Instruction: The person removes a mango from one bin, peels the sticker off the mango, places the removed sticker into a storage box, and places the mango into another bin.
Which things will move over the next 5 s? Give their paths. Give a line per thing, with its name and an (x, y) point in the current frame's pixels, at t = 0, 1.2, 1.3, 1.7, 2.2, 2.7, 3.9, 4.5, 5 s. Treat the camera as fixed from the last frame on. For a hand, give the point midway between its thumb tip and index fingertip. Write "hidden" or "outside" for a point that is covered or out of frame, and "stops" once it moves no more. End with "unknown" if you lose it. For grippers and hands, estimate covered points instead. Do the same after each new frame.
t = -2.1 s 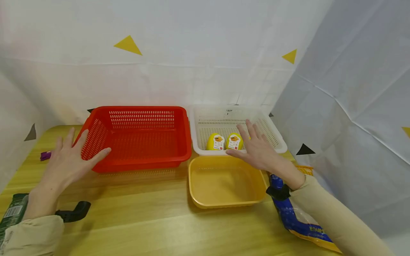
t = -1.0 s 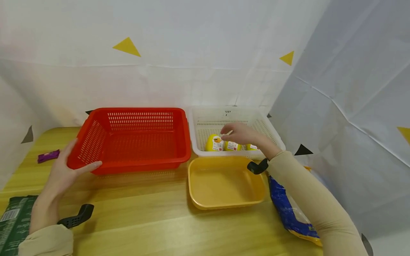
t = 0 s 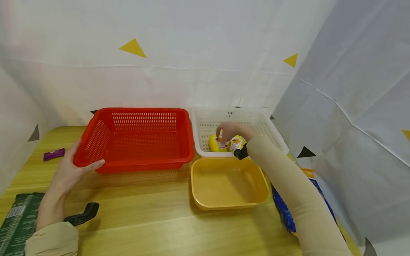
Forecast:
yellow mango: (217, 144) (214, 145) (213, 145) (213, 146) (212, 146) (213, 144) (213, 137) stops
white fruit sticker: (221, 144) hidden hidden (212, 143) (212, 143) (214, 141) (214, 133) stops
right hand: (223, 141) (216, 146) (215, 146) (214, 146) (215, 146) (215, 144) (214, 136) stops

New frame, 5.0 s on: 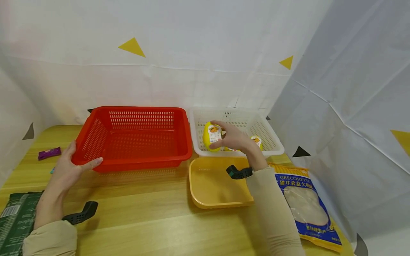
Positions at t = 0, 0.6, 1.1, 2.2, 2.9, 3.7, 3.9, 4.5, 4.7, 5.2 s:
yellow mango: (213, 137) (207, 143) (201, 153) (183, 170) (172, 179) (163, 191) (162, 192) (159, 197) stops
white fruit sticker: (215, 134) (210, 141) (204, 152) (187, 169) (176, 180) (165, 191) (164, 192) stops
left hand: (92, 148) (92, 147) (92, 147) (92, 148) (88, 148) (107, 142) (126, 157) (155, 184) (159, 186) (162, 187)
right hand: (213, 134) (209, 142) (202, 152) (184, 170) (174, 180) (163, 191) (162, 192) (160, 197) stops

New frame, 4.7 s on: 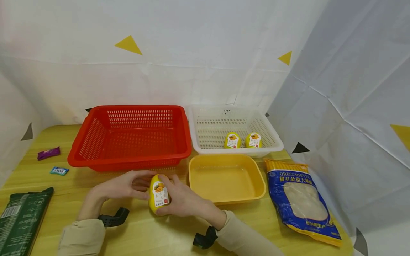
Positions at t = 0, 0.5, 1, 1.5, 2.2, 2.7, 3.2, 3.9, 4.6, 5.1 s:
right hand: (160, 194) (162, 194) (164, 191) (172, 180) (169, 183) (168, 182) (167, 181) (166, 178) (165, 180) (166, 176)

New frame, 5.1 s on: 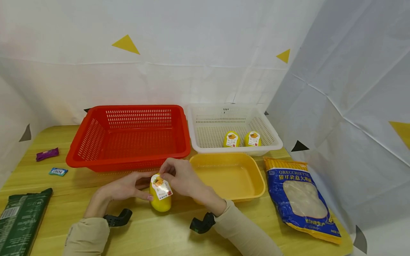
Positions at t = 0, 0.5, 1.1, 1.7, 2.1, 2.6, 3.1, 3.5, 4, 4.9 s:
white fruit sticker: (161, 187) (166, 184) (168, 180) (171, 176) (174, 172) (179, 173) (192, 172) (200, 174) (203, 180) (204, 182)
right hand: (165, 176) (169, 174) (171, 173) (175, 169) (178, 167) (184, 170) (196, 169) (205, 172) (209, 178) (209, 181)

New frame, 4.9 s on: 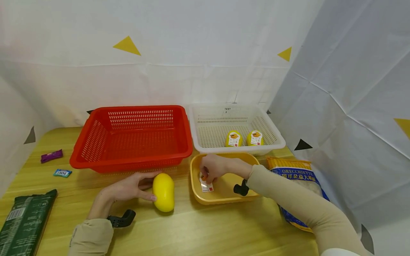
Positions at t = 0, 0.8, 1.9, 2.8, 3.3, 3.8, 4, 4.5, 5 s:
right hand: (212, 181) (210, 180) (217, 178) (202, 174) (199, 172) (189, 173) (183, 176) (170, 183) (167, 186)

